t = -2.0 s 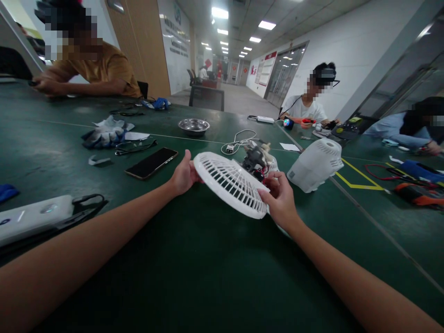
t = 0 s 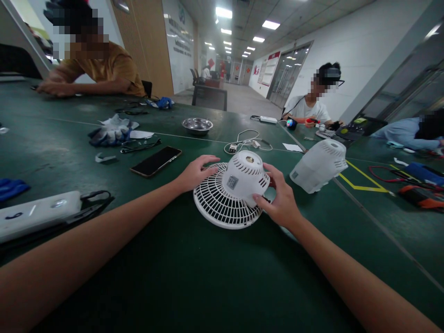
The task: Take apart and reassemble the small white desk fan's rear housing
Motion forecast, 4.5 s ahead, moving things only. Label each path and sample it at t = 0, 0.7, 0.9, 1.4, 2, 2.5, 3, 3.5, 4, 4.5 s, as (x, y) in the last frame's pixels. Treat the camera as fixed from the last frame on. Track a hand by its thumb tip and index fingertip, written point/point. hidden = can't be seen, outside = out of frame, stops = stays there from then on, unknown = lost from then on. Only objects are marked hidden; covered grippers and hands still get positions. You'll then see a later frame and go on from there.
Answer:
white fan grille with motor: (228, 195) (227, 203) (227, 205) (226, 204) (233, 202) (233, 203) (235, 202) (233, 201) (234, 192) (244, 177)
white vented motor housing: (246, 177) (245, 178) (246, 180) (244, 179) (249, 183) (246, 186) (246, 186) (249, 187) (253, 174) (257, 174)
left hand: (220, 168)/(222, 161) (234, 195)/(235, 177) (235, 197)/(237, 178) (234, 198)/(236, 178) (245, 215)/(243, 151) (241, 213)/(246, 162) (233, 219)/(244, 163) (242, 213)/(246, 164) (212, 159)/(217, 163) (223, 167)/(224, 167)
right hand: (254, 195)/(260, 165) (250, 198)/(258, 162) (250, 201)/(256, 164) (249, 201)/(257, 164) (255, 208)/(259, 167) (253, 211)/(254, 169) (252, 211)/(252, 171) (245, 212)/(258, 167) (253, 199)/(268, 160) (267, 179)/(252, 181)

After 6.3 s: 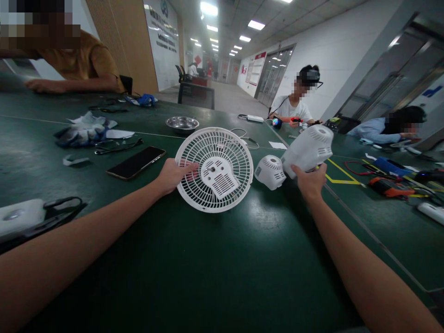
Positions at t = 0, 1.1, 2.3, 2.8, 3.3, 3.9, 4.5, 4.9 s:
white fan grille with motor: (214, 170) (215, 171) (216, 170) (219, 172) (222, 185) (216, 193) (216, 193) (214, 196)
white vented motor housing: hidden (320, 145) (261, 167) (261, 164) (261, 164) (261, 164) (248, 163) (228, 172)
stack of white motor housings: hidden (307, 156) (299, 162) stops
left hand: (199, 166)/(197, 166) (199, 166)/(197, 166) (200, 166)/(197, 167) (199, 163)/(197, 166) (185, 147)/(201, 167) (203, 167)/(205, 171) (203, 165)/(201, 164) (216, 175)/(223, 163)

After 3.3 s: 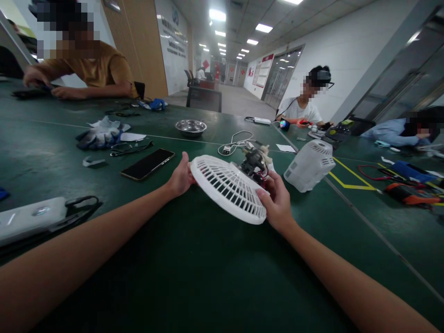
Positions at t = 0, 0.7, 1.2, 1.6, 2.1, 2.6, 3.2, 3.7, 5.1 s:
white fan grille with motor: (229, 188) (222, 195) (222, 195) (221, 198) (218, 210) (218, 209) (217, 207) (226, 203) (228, 194)
white vented motor housing: (269, 166) (269, 166) (256, 167) (236, 176) (235, 186) (235, 184) (234, 183) (236, 187) (245, 177)
left hand: (193, 150)/(208, 169) (210, 169)/(212, 173) (210, 168)/(208, 167) (223, 179)/(230, 166) (225, 203)/(229, 181) (227, 201)/(229, 180) (224, 203)/(230, 175) (227, 213)/(237, 160) (207, 164)/(210, 158)
right hand: (255, 188)/(261, 171) (262, 181)/(272, 162) (273, 168)/(264, 167) (242, 194)/(254, 163) (243, 203)/(249, 165) (239, 203)/(245, 165) (234, 208)/(246, 163) (243, 212)/(246, 169) (265, 188)/(265, 161)

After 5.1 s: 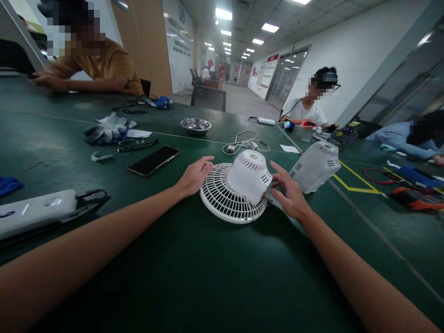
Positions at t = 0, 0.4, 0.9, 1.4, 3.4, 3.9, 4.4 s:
white fan grille with motor: (232, 192) (230, 190) (241, 178) (226, 172) stops
white vented motor housing: (250, 176) (255, 174) (253, 177) (282, 173) (301, 177) (301, 177) hidden
white vented motor housing: hidden hidden hidden hidden (337, 151) (336, 149) (303, 151)
left hand: (213, 162)/(215, 156) (205, 156)/(215, 157) (221, 169)/(218, 170) (211, 165)/(207, 167) stops
right hand: (270, 188)/(271, 161) (249, 197)/(269, 158) (261, 181)/(246, 182) (280, 183)/(292, 163) (318, 167)/(335, 163) (323, 166)/(340, 156) (298, 169)/(318, 155)

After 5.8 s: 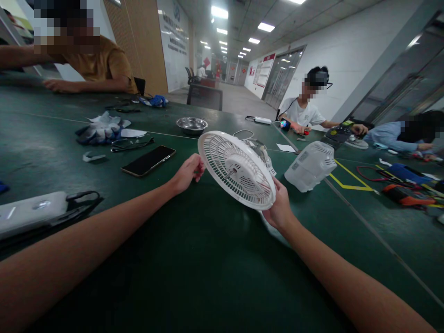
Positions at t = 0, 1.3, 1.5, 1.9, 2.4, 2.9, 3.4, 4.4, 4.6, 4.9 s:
white fan grille with motor: (237, 170) (220, 194) (220, 195) (218, 196) (217, 205) (216, 205) (227, 197) stops
white vented motor housing: (267, 165) (262, 165) (247, 166) (237, 177) (236, 179) stops
left hand: (203, 155)/(205, 167) (210, 167)/(212, 165) (210, 168)/(213, 164) (222, 180)/(228, 165) (226, 197)/(228, 175) (226, 197)/(228, 176) (227, 208)/(236, 152) (229, 206)/(238, 161) stops
right hand: (261, 178)/(260, 173) (277, 166)/(263, 169) (251, 182)/(264, 159) (242, 195)/(252, 164) (243, 199)/(249, 163) (239, 200)/(249, 161) (242, 204)/(249, 165) (244, 206)/(245, 168) stops

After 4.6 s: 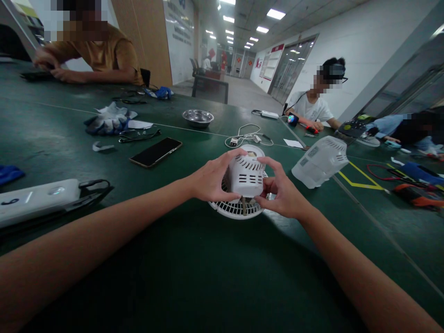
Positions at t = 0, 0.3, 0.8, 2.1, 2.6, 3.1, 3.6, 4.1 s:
white fan grille with motor: (237, 190) (237, 189) (236, 190) (235, 182) (245, 169) (243, 170) (231, 161) (231, 162)
white vented motor housing: (246, 174) (246, 175) (246, 178) (258, 165) (256, 168) (285, 159) (286, 168) (287, 169)
left hand: (236, 198)/(247, 153) (237, 199)/(247, 154) (231, 204)/(245, 155) (213, 152)/(219, 152) (225, 161)/(224, 163) (224, 163)/(220, 165) (216, 159)/(212, 159) (216, 159)/(212, 159)
right hand: (253, 200)/(255, 160) (254, 199)/(254, 162) (250, 202)/(252, 163) (254, 190)/(273, 153) (264, 177)/(246, 175) (279, 169)/(291, 152) (291, 170)/(302, 157) unknown

